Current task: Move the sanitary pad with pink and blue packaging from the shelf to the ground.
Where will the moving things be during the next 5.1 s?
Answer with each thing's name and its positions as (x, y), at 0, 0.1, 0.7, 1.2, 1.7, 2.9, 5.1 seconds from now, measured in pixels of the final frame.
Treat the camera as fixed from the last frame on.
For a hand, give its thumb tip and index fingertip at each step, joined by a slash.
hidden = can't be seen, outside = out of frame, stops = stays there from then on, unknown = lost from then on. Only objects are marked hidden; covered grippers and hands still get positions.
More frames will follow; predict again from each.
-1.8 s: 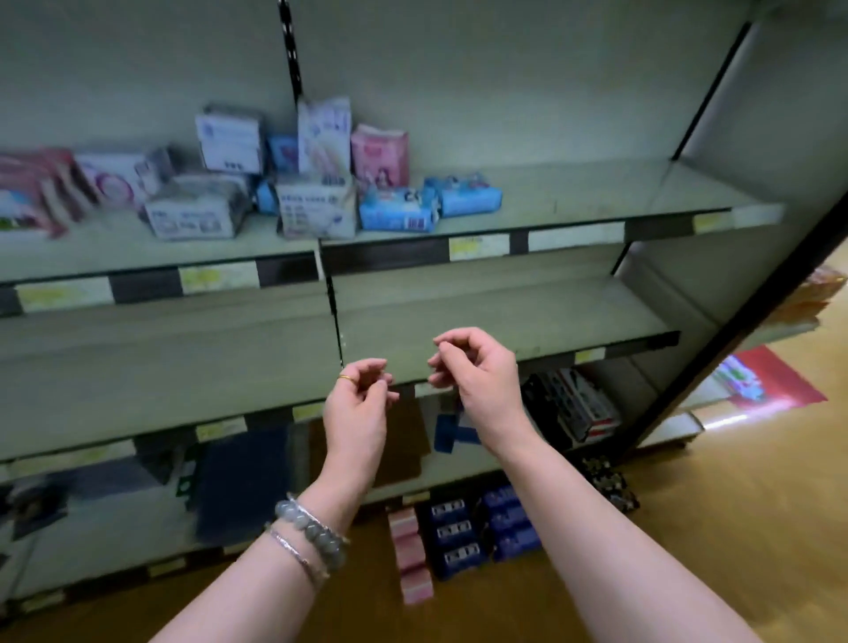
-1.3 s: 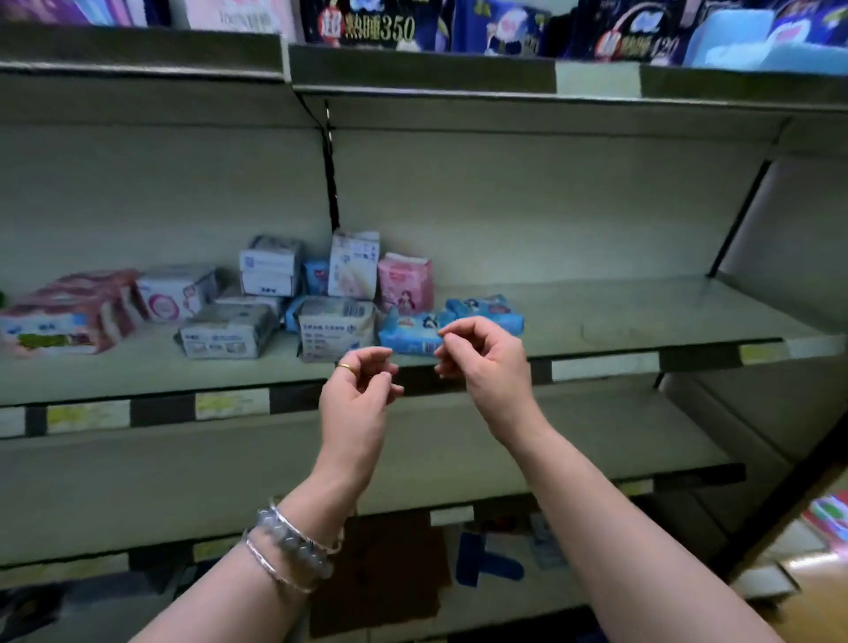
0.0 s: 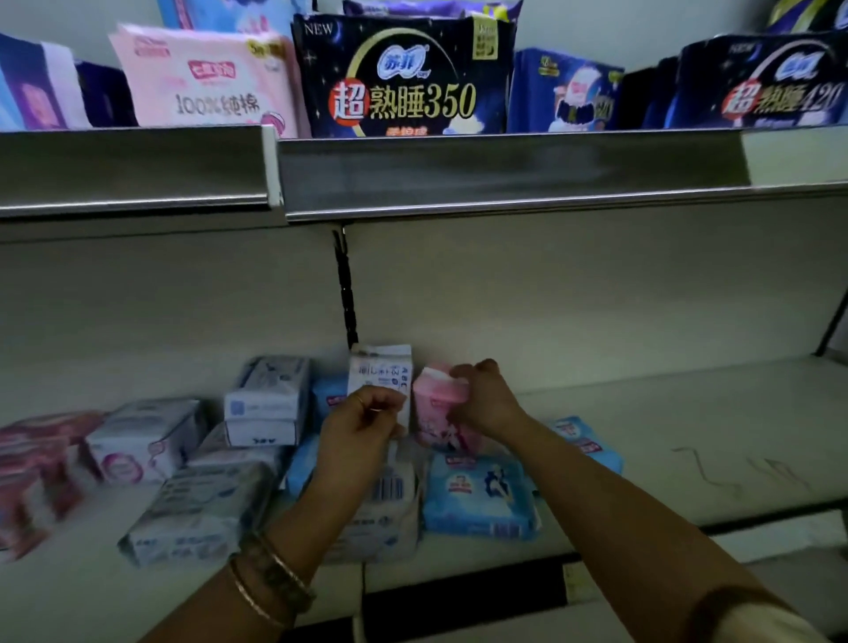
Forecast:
pink sanitary pad pack: (443, 408) (453, 388) (569, 460) outside hidden outside outside
left hand: (388, 405)/(403, 403) (387, 408)/(402, 404) (535, 517)/(506, 456) outside unknown
right hand: (454, 410)/(456, 368) (464, 391)/(468, 349) (580, 461)/(575, 388) (675, 619)/(641, 522) unknown

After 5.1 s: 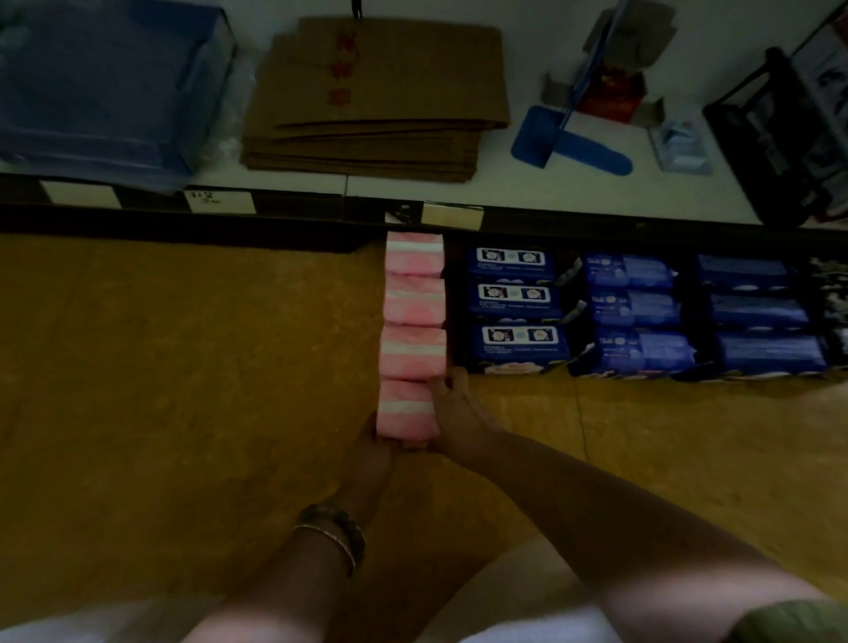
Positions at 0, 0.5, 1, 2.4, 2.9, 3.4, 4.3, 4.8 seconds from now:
right hand: (409, 441)/(427, 361) (423, 428)/(430, 367) (432, 346)/(436, 316) unknown

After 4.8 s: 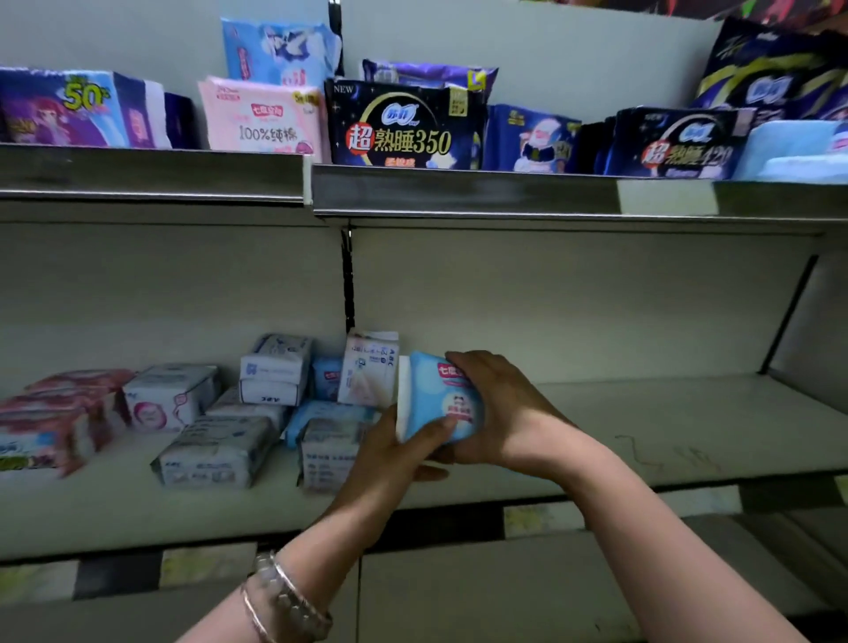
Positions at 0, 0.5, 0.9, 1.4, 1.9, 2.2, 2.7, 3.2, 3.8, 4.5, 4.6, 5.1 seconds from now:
light blue sanitary pad pack: (440, 396) (515, 525) (455, 625) outside outside outside outside outside outside outside outside outside
left hand: (451, 416)/(448, 403) (522, 609)/(498, 538) outside outside outside outside outside outside outside outside outside outside
right hand: (430, 452)/(441, 348) (568, 477)/(558, 489) (503, 565)/(499, 550) outside outside outside outside outside outside outside outside outside

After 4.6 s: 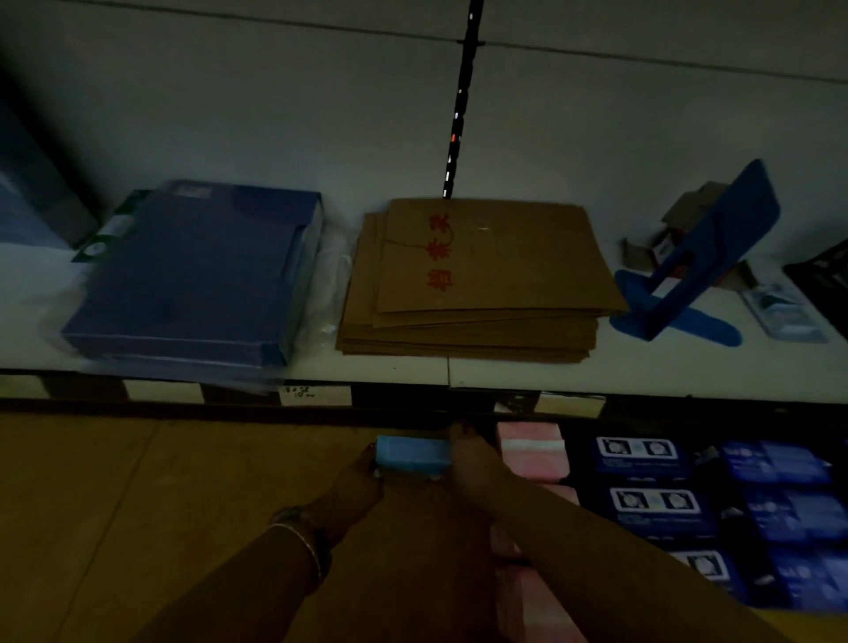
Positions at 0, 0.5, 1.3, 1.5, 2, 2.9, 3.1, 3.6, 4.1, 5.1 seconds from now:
left hand: (382, 473)/(386, 445) (384, 471)/(381, 436) (398, 442)/(396, 418) (415, 411)/(420, 397) (392, 335)/(434, 301) unknown
right hand: (436, 471)/(443, 428) (442, 459)/(445, 419) (476, 385)/(471, 394) (485, 346)/(472, 360) (574, 258)/(578, 238) unknown

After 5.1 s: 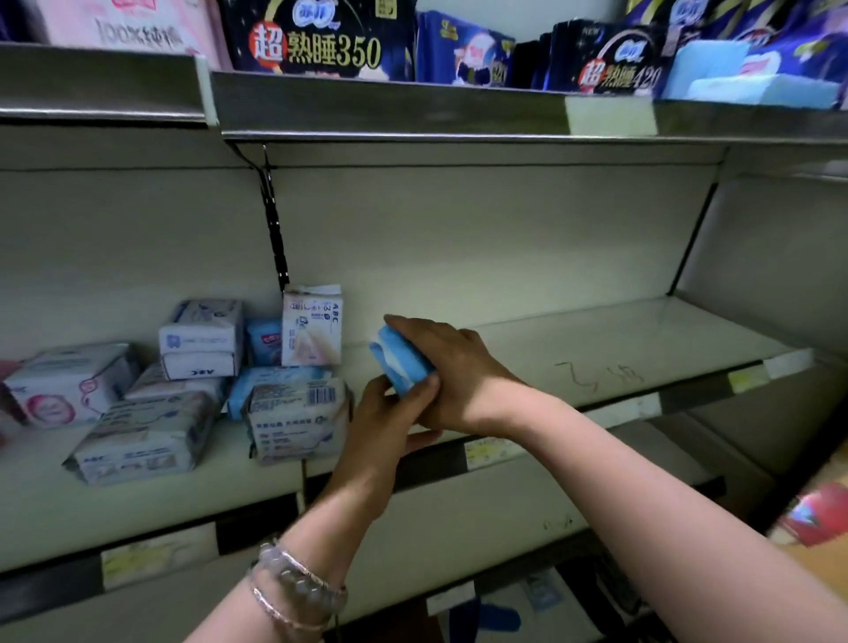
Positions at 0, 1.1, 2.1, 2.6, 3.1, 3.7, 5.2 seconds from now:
light blue sanitary pad pack: (403, 359) outside outside outside outside outside outside
left hand: (450, 383)/(433, 371) outside unknown
right hand: (407, 400)/(389, 312) (462, 626)/(424, 631) unknown

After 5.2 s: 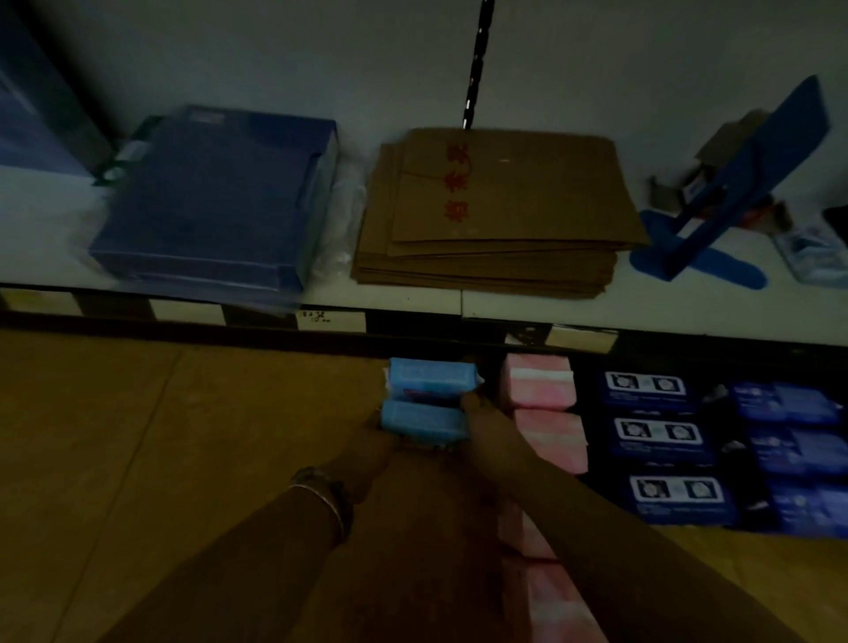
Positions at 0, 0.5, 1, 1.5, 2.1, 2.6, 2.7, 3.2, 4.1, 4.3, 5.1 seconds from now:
left hand: (404, 438)/(405, 414) (411, 425)/(410, 404) (400, 416)/(389, 391) (393, 430)/(379, 388) (466, 352)/(491, 329) unknown
right hand: (455, 411)/(457, 387) (452, 389)/(456, 367) (461, 421)/(470, 376) (492, 361)/(494, 338) (593, 242)/(602, 216) unknown

